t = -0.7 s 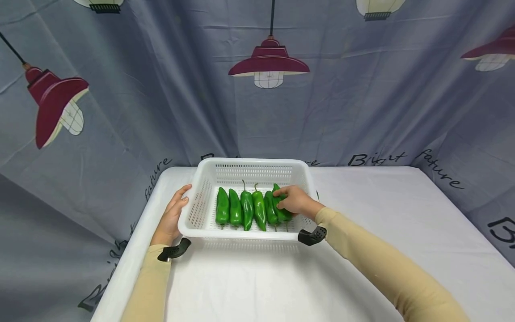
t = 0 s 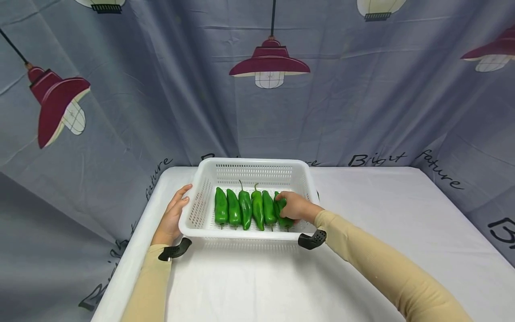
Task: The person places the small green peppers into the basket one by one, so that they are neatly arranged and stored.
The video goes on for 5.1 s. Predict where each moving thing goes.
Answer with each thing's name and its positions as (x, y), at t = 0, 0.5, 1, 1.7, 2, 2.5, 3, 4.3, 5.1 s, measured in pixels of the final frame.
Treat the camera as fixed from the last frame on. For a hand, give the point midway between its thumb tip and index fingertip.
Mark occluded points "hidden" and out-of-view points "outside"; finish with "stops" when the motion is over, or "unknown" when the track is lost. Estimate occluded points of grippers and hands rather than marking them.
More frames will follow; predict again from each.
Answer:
small green pepper: (318, 197) (318, 197) (318, 197) (318, 197) (318, 197) (318, 197) (318, 197) (323, 206) (337, 201)
right hand: (284, 207) (285, 206) (293, 182) (340, 170) (339, 176) (331, 187) (321, 191) (324, 196) (339, 191)

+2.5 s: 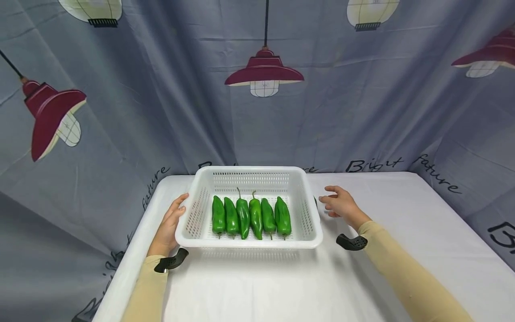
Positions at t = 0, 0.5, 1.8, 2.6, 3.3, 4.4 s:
small green pepper: (315, 204) (315, 204) (321, 211) (334, 206) (315, 187) (278, 201)
right hand: (328, 193) (319, 197) (322, 202) (337, 196) (320, 180) (279, 196)

